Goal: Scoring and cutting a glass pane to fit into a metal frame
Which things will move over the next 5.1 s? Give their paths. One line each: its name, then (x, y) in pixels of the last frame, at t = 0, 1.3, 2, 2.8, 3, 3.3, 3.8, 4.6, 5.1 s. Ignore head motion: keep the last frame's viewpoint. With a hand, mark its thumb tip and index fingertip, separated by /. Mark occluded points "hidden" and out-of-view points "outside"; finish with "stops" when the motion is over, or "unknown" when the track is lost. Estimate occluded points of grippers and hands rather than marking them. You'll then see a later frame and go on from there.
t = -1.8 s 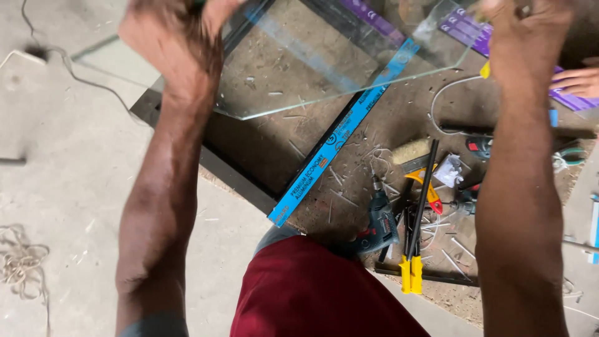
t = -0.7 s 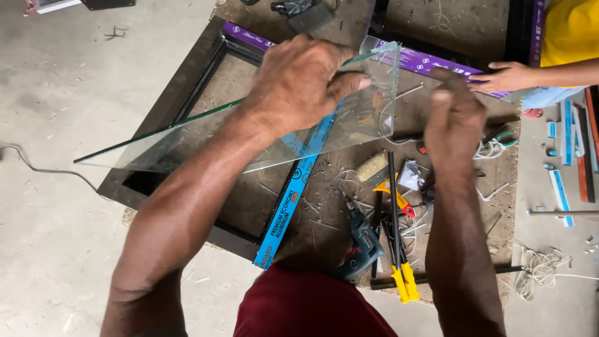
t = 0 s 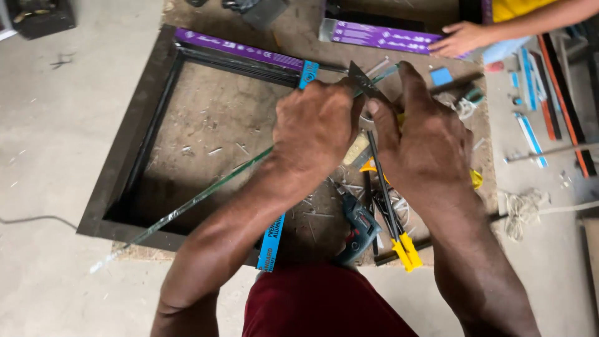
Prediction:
clear glass pane: (257, 161) (250, 167) (250, 142) (247, 141) (249, 139) (251, 134) (252, 106) (300, 101) (299, 105)
yellow utility knife: (398, 117) (404, 166) (408, 149) (424, 125) (368, 159) (362, 139) (355, 113) (382, 123) (378, 125)
left hand: (346, 107)/(345, 110) (325, 119)/(304, 130) (300, 117)/(273, 119) (289, 122)/(259, 130) (285, 122)/(260, 129) (288, 110)/(254, 118) (345, 12)/(314, 5) (337, 50)/(301, 50) (341, 49)/(304, 45)
right hand: (374, 102)/(404, 64) (355, 116)/(367, 125) (374, 104)/(374, 110) (371, 76)/(387, 94) (338, 104)/(347, 131) (449, 48)/(435, 81) (373, 68)/(351, 79) (366, 61)/(362, 84) (373, 59)/(366, 80)

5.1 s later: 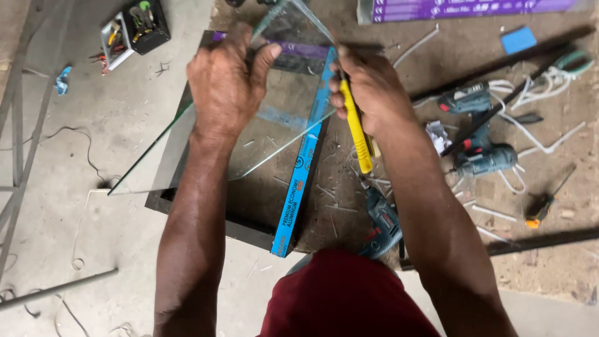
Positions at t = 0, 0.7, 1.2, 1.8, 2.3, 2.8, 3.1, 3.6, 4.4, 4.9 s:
clear glass pane: (251, 103) (239, 101) (228, 98) (216, 98) (216, 101) (216, 102) (216, 101) (227, 94) (231, 92) (202, 121)
yellow utility knife: (353, 117) (287, 91) (271, 84) (294, 68) (291, 79) (288, 90) (333, 106) (379, 122) (375, 95) (312, 80)
left hand: (282, 41)/(254, 41) (247, 13)/(247, 32) (235, 7)/(247, 40) (231, 10)/(242, 48) (248, 16)/(243, 30) (252, 18)/(244, 25) (250, 18)/(243, 34) (281, 21)/(259, 27) (246, 16)/(236, 23) (188, 90)/(193, 95)
right hand: (339, 44)/(332, 68) (319, 53)/(301, 59) (303, 43)/(285, 48) (305, 14)/(298, 14) (291, 9)/(281, 5) (271, 7)/(272, 14) outside/(282, 19) (397, 80)/(383, 88) (380, 55)/(376, 56) (312, 40)/(306, 51)

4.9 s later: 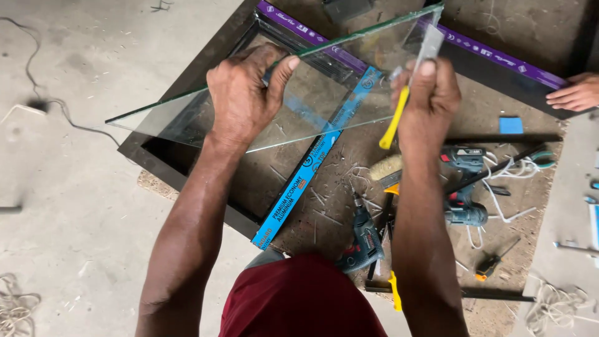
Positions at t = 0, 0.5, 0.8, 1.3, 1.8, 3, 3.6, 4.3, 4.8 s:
clear glass pane: (285, 94) (280, 89) (282, 86) (276, 84) (281, 84) (271, 83) stops
yellow utility knife: (404, 98) (381, 85) (387, 87) (392, 87) hidden (355, 93) (349, 95) (344, 92) (333, 96)
left hand: (295, 57)/(283, 63) (307, 58)/(273, 61) (307, 62)/(273, 61) (305, 55)/(274, 51) (309, 53)/(272, 53) (307, 54)/(277, 44) (307, 51)/(279, 47) (308, 53)/(283, 42) (306, 56)/(276, 53)
right hand: (427, 64)/(410, 70) (397, 45)/(387, 43) (414, 36)/(398, 52) (421, 29)/(402, 52) (376, 39)/(376, 58) (382, 42)/(369, 56) (369, 40)/(360, 61) (371, 43)/(358, 57) (355, 47)/(344, 66)

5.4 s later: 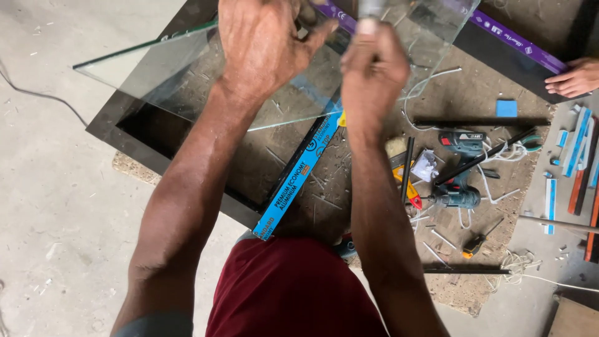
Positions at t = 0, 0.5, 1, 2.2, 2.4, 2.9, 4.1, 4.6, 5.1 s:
clear glass pane: (290, 54) (289, 56) (315, 58) (303, 76) (330, 77) (436, 106) (554, 255) outside outside
yellow utility knife: (349, 89) (349, 83) (445, 83) (358, 202) (341, 197) (333, 201) stops
left hand: (334, 25)/(300, 24) (332, 28)/(302, 23) outside (249, 75)/(205, 66) (296, 76)/(243, 57) (356, 90)/(283, 93) (344, 139)/(333, 140) (432, 231)/(403, 165) unknown
right hand: (376, 26)/(361, 43) (371, 23)/(359, 36) outside (369, 181)/(381, 182) (364, 170)/(392, 166) (353, 158)/(328, 139) outside outside outside

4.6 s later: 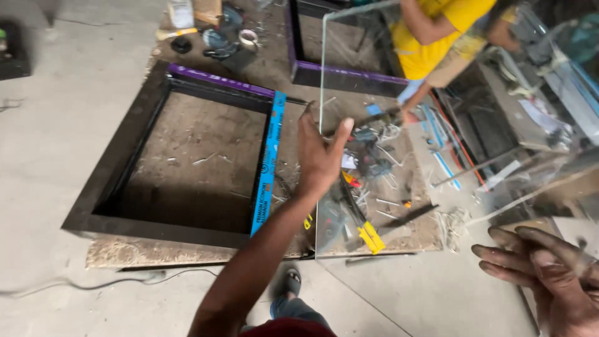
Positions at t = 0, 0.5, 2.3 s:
clear glass pane: (440, 168) (491, 244) outside
left hand: (346, 124)/(319, 108) outside (403, 241)/(371, 223)
right hand: (542, 257)/(516, 229) outside/(527, 316) outside

